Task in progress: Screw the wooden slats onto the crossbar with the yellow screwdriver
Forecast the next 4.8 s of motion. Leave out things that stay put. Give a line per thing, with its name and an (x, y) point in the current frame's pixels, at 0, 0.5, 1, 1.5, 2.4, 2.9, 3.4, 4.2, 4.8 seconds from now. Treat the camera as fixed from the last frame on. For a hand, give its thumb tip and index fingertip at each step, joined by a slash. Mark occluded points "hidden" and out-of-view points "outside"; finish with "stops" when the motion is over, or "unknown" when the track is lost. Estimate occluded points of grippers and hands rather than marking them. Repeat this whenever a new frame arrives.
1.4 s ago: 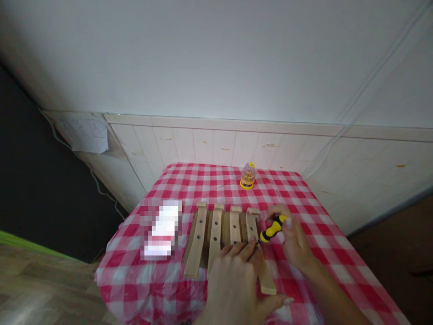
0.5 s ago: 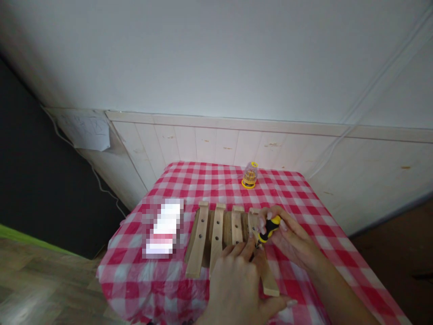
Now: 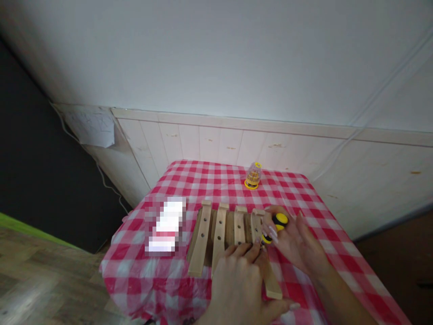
left hand: (294, 307)/(269, 258) (300, 313)/(269, 260) (298, 312)/(267, 261) (298, 310)/(268, 258) (298, 312)/(269, 256) (296, 310)/(268, 256) (294, 305)/(271, 249) (278, 295)/(268, 254) (272, 292)/(267, 253)
right hand: (292, 213)/(270, 216) (284, 227)/(270, 227) (287, 215)/(267, 224) (282, 226)/(267, 228) (282, 233)/(270, 221) (283, 234)/(270, 227) (280, 233)/(273, 224) (283, 226)/(264, 215) (283, 232)/(270, 223)

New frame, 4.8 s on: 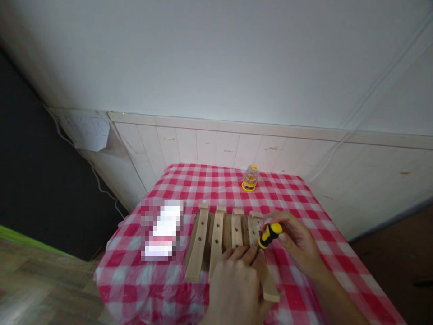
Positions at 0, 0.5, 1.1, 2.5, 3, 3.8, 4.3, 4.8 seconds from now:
left hand: (270, 295)/(264, 255) (273, 296)/(264, 254) (268, 292)/(265, 254) (273, 300)/(266, 253) (277, 302)/(266, 251) (276, 301)/(269, 252) stops

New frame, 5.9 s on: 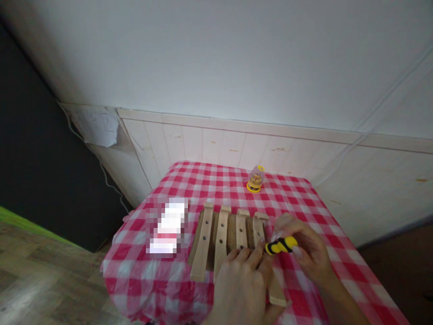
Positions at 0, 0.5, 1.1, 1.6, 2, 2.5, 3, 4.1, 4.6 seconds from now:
right hand: (292, 245)/(278, 240) (291, 246)/(281, 239) (294, 244)/(275, 238) (289, 242)/(282, 236) (285, 239)/(283, 232) (302, 239)/(277, 226) (285, 240)/(277, 234) (286, 243)/(281, 235) (305, 244)/(278, 233)

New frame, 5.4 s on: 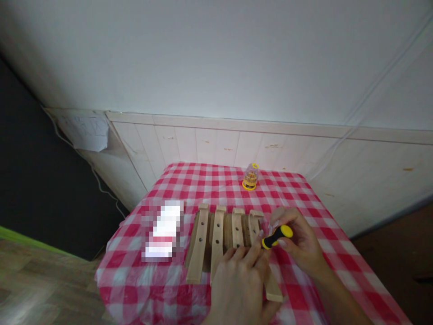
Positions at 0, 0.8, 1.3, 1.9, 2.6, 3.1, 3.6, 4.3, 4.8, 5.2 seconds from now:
right hand: (279, 236)/(276, 230) (280, 237)/(276, 231) (299, 235)/(275, 221) (281, 240)/(277, 230) (280, 235)/(272, 226) (292, 241)/(272, 218) (280, 235)/(276, 228) (284, 237)/(268, 229) (287, 248)/(269, 227) (284, 234)/(270, 230)

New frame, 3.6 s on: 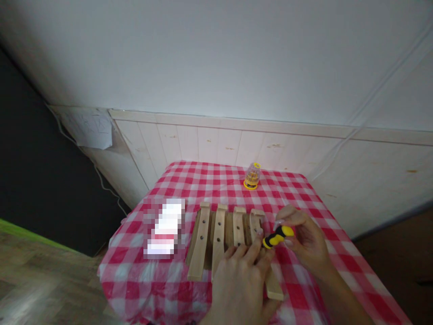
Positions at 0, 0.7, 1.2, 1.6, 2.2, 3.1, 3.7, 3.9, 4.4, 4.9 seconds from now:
right hand: (282, 235)/(278, 227) (286, 237)/(270, 229) (289, 248)/(271, 227) (286, 233)/(272, 229) (301, 236)/(276, 215) (292, 236)/(271, 221) (274, 235)/(271, 226) (277, 240)/(270, 227) (285, 232)/(268, 227) (273, 232)/(274, 224)

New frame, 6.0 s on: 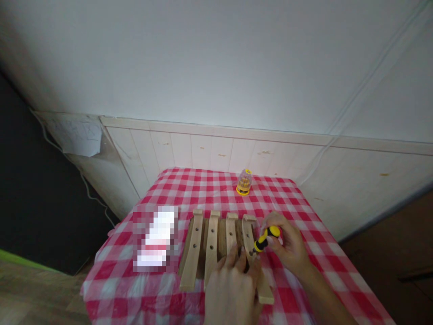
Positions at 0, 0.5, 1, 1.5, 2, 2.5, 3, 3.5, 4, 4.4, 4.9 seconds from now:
right hand: (265, 233)/(261, 231) (273, 237)/(251, 220) (263, 235)/(259, 232) (267, 233)/(254, 234) (273, 238)/(258, 240) (276, 226)/(253, 239) (271, 236)/(255, 243) (272, 244)/(260, 243) (271, 230)/(247, 244) (272, 241)/(252, 244) (271, 250)/(262, 242)

